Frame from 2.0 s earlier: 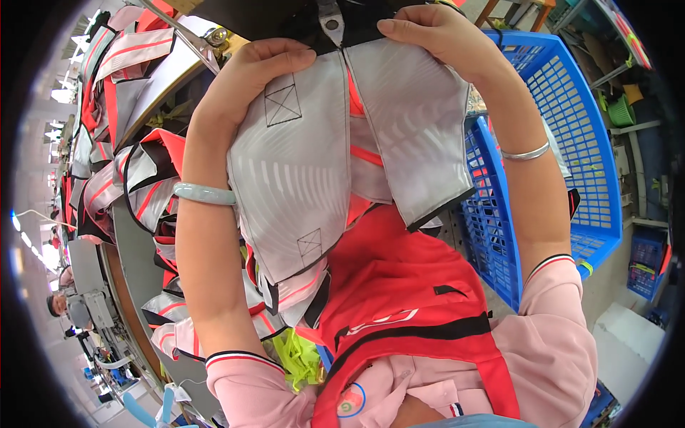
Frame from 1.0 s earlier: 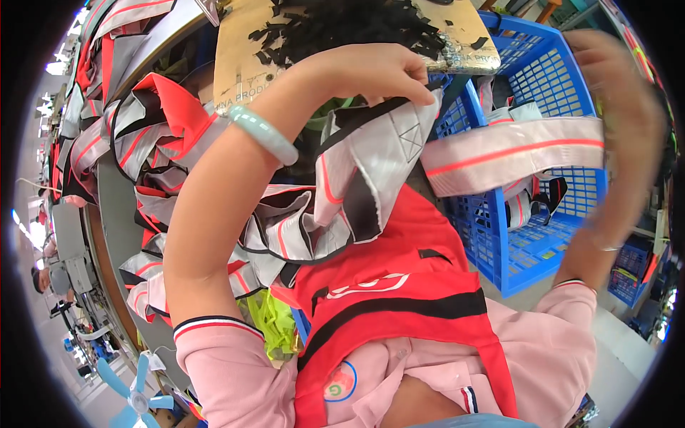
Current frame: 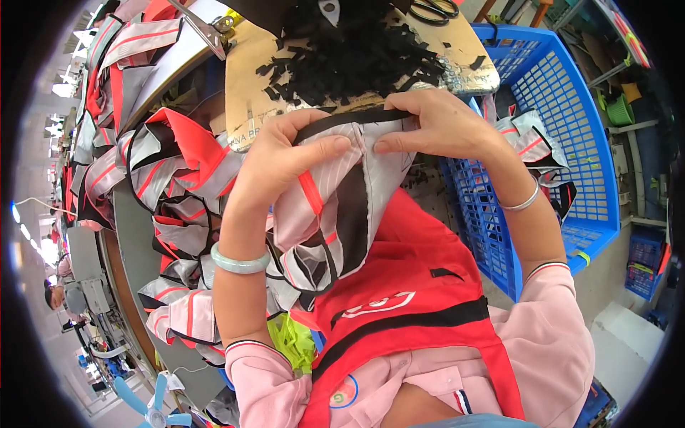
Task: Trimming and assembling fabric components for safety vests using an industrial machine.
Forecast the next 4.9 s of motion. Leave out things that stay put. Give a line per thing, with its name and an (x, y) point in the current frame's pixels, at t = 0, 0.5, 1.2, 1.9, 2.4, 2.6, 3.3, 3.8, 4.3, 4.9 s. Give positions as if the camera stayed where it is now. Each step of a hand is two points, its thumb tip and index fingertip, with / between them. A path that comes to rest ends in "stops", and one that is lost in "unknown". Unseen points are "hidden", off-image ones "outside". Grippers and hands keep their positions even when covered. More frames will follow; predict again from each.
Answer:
grey and red safety vest: (337, 203) (331, 163) (335, 162) (375, 228) (368, 203) (356, 170) (337, 145) (348, 171) (395, 233) (417, 218)
left hand: (346, 143)/(343, 133) (327, 67)/(324, 62) (292, 54)/(298, 56) (384, 127)/(384, 115) (350, 131)/(344, 131) (330, 77)/(325, 87) (309, 35)/(317, 51) (335, 84)/(337, 92) (437, 137)/(437, 135) (383, 180)/(379, 163)
right hand: (381, 147)/(398, 118) (369, 71)/(391, 66) (398, 58)/(417, 62) (413, 167)/(413, 157) (400, 156)/(403, 124) (374, 92)/(389, 78) (349, 49)/(355, 38) (424, 117)/(413, 92) (419, 185)/(420, 178) (414, 142)/(428, 132)

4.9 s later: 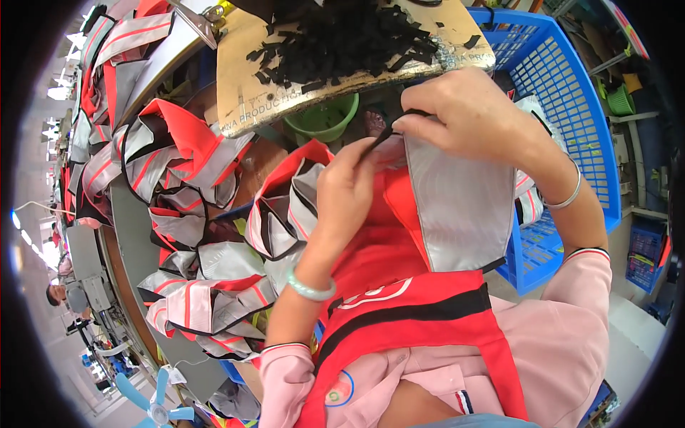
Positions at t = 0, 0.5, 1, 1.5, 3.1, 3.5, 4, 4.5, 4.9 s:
grey and red safety vest: (412, 198) (349, 157) (345, 135) (349, 132) (340, 113) (338, 99) (340, 114) (369, 188) (393, 191)
left hand: (377, 160)/(373, 144) (305, 67)/(297, 76) (300, 24)/(299, 38) (282, 32)/(283, 43) (292, 52)/(289, 53) (288, 38)/(288, 41) (261, 67)/(261, 77) (415, 127)/(396, 141) (380, 159)/(377, 132)
right hand: (407, 119)/(422, 110) (370, 48)/(390, 63) (353, 12)/(359, 17) outside/(400, 11) (365, 29)/(374, 27) (353, 14)/(364, 14) (499, 3)/(496, 7) (402, 208)/(369, 171) (384, 137)/(389, 127)

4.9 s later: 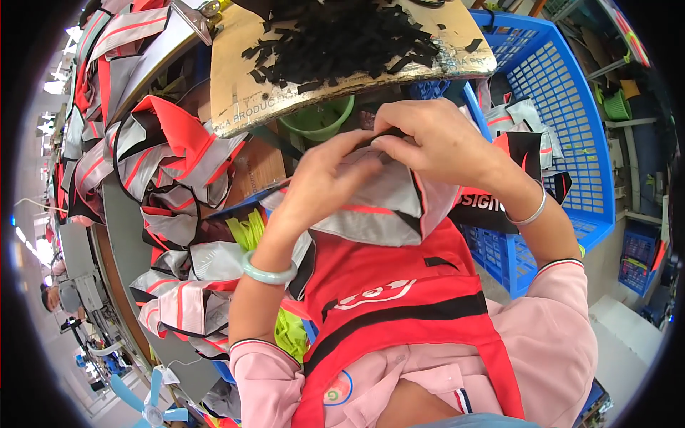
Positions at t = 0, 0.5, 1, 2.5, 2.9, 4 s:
grey and red safety vest: (391, 198) (331, 149) (329, 117) (381, 183) (348, 140) (349, 161)
left hand: (377, 165)/(375, 136) (302, 64)/(305, 47) (299, 32)/(299, 22) (330, 111)/(327, 96) (299, 42)/(302, 42) (277, 80)/(280, 71)
right hand: (383, 142)/(388, 132) (372, 62)/(382, 50) (352, 21)/(359, 15) (397, 90)/(399, 82) (357, 26)/(364, 26) (428, 114)/(426, 111)

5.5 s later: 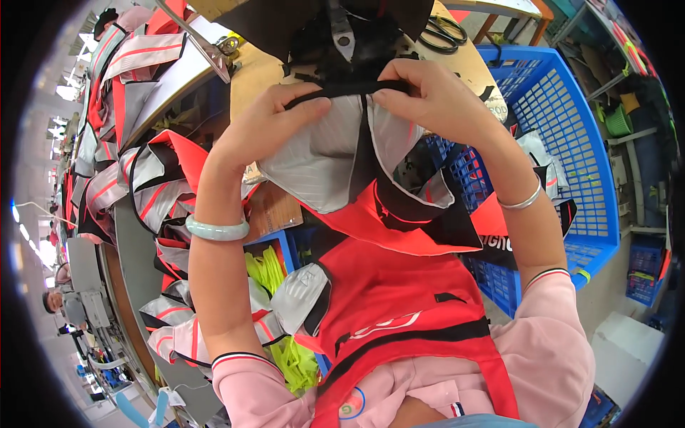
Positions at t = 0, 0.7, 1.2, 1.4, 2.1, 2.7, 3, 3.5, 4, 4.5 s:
grey and red safety vest: (380, 182) (372, 156) (420, 258) (427, 260) (426, 216) (431, 176) (421, 162) (475, 214) (499, 198) (511, 189)
left hand: (325, 106)/(314, 95) (296, 71)/(298, 75) (421, 192)/(423, 177) (407, 206)/(405, 190) (361, 127)/(364, 127) (342, 82)/(342, 89) (332, 62)/(332, 71) (305, 207)/(306, 206) (331, 296)/(317, 269) (318, 289)/(312, 270)
right hand: (384, 101)/(389, 93) (402, 46)/(407, 48) (402, 211)/(379, 123) (407, 202)/(397, 146) (410, 125)/(419, 127) (392, 82)/(407, 90) (383, 67)/(401, 78) (592, 128)/(590, 133) unknown

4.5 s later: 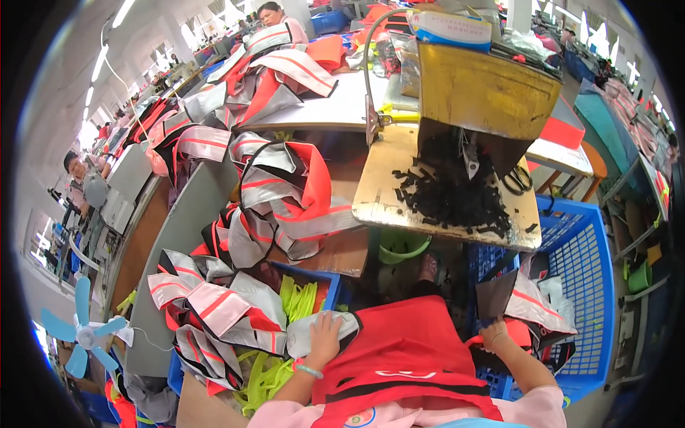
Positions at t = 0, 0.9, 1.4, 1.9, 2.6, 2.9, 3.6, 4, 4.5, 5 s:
grey and red safety vest: (524, 316) (537, 309) (523, 309) (536, 308) stops
grey and red safety vest: (319, 333) (310, 334) (255, 331) (304, 319) (364, 346) (376, 333) (352, 300) (358, 321) (443, 268) (438, 246)
left hand: (335, 337)/(340, 318) (294, 329)/(296, 316) (217, 323)/(223, 312) (287, 324)/(262, 305) (401, 329)/(407, 316) (426, 320)/(410, 286) (365, 280)/(367, 277) (432, 322)/(431, 290) (446, 224)/(444, 222) (444, 196)/(440, 199)
right hand: (484, 349)/(482, 330) (589, 313)/(600, 293) (510, 287)/(511, 276) (365, 337)/(363, 283) (433, 325)/(421, 315) (444, 301)/(434, 286) (393, 328)/(394, 306) (428, 310)/(422, 301) (473, 218)/(467, 214) (466, 199)/(464, 202)

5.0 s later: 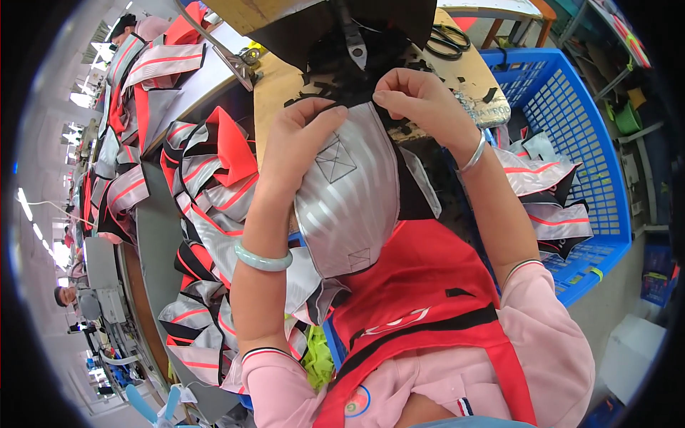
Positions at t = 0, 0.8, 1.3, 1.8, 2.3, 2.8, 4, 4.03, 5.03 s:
grey and red safety vest: (348, 198) (344, 176) (347, 201) (367, 232) (370, 227) (365, 180) (363, 175) (362, 175) (412, 246)
left hand: (342, 111)/(342, 114) (336, 85)/(339, 85) (367, 129)/(361, 124) (406, 200)/(406, 180) (357, 181)/(358, 163) (349, 108)/(342, 100) (344, 88)/(340, 84) (343, 87)/(339, 83) (450, 170)/(447, 154)
right hand: (377, 98)/(378, 102) (373, 70)/(371, 76) (380, 174)/(376, 171) (406, 211)/(413, 195) (403, 183)/(410, 149) (391, 109)/(398, 92) (382, 91)/(388, 75) (380, 89)/(387, 73) (431, 194)/(424, 181)

